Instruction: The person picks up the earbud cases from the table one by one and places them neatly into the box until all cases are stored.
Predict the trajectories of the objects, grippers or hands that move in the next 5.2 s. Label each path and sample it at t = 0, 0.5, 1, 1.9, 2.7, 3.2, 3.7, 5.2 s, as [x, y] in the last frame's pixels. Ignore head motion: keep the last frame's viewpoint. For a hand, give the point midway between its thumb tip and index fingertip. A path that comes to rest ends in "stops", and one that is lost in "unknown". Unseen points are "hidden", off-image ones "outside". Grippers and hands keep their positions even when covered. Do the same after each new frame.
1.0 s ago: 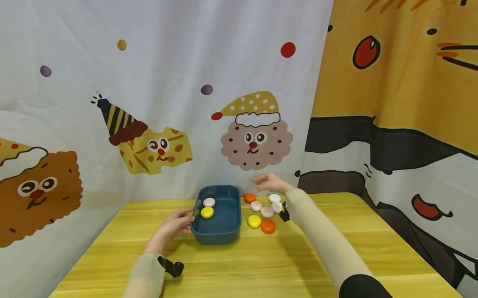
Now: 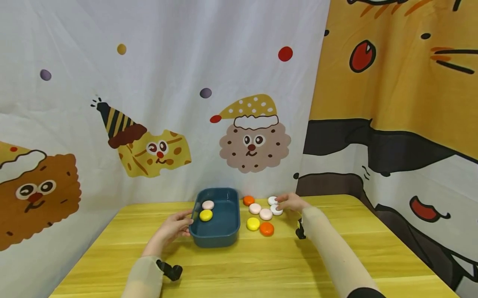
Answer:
white round earbud case: [276, 209] [277, 209] [277, 210] [278, 201] [278, 192] [274, 189] [266, 189] [244, 189]
right hand: [277, 206] [275, 209] [275, 212] [278, 204] [278, 194] [273, 191] [266, 190] [244, 191]

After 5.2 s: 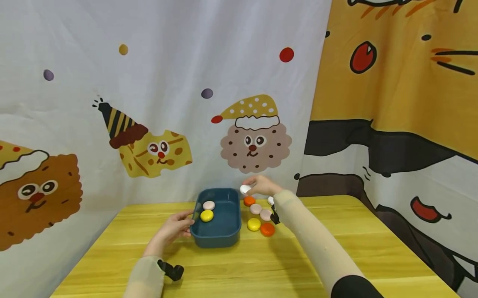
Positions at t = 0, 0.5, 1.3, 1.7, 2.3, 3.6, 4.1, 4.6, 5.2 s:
white round earbud case: [245, 190] [233, 193] [216, 200] [209, 204] [209, 207] [211, 223] stops
right hand: [244, 191] [232, 194] [214, 203] [208, 206] [207, 209] [202, 213] [211, 201] [239, 190] [263, 198]

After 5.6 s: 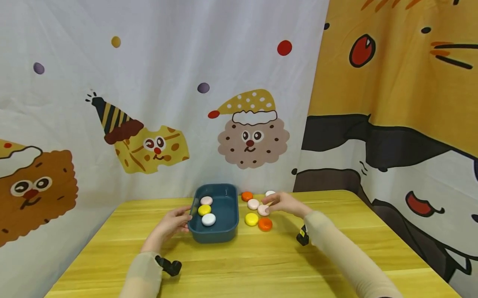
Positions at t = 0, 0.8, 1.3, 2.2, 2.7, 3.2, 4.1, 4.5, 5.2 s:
orange round earbud case: [264, 223] [264, 224] [264, 223] [265, 220] [265, 209] [265, 202] [259, 198] [253, 197] [246, 192]
right hand: [265, 208] [263, 221] [263, 225] [265, 222] [265, 211] [264, 204] [259, 200] [252, 199] [245, 193]

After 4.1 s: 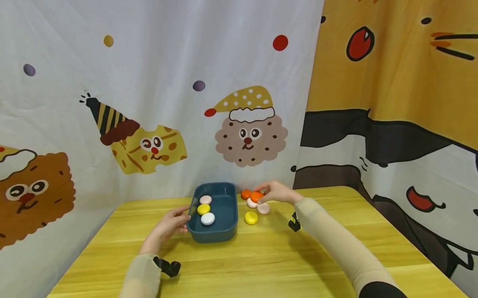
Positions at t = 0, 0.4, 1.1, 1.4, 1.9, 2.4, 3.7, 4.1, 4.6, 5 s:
orange round earbud case: [257, 196] [251, 196] [244, 190] [242, 189] [240, 188] [235, 188] [225, 184] [222, 183] stops
right hand: [257, 199] [250, 197] [243, 192] [241, 190] [239, 188] [234, 188] [224, 185] [222, 185] stops

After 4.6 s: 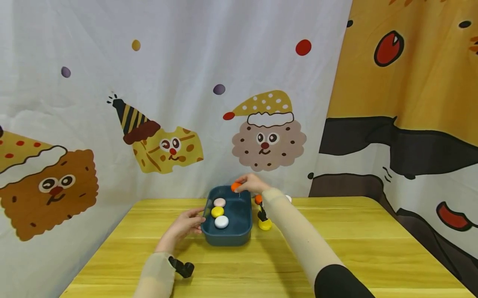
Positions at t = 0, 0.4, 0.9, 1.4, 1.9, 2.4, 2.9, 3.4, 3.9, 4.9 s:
orange round earbud case: [236, 187] [236, 188] [234, 190] [233, 201] stops
right hand: [236, 188] [235, 189] [234, 191] [234, 191] [235, 189] [247, 184] [266, 184] [279, 186] [287, 195] [286, 198]

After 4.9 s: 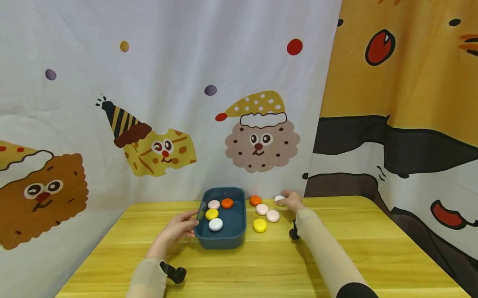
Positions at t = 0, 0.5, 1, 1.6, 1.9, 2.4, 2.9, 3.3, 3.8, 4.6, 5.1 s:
white round earbud case: [280, 199] [280, 199] [280, 200] [280, 199] [282, 197] [282, 193] [283, 191] [281, 191] [275, 189] [261, 186] [254, 187]
right hand: [281, 199] [281, 200] [280, 202] [281, 201] [283, 198] [282, 195] [283, 193] [281, 193] [276, 190] [262, 187] [254, 188]

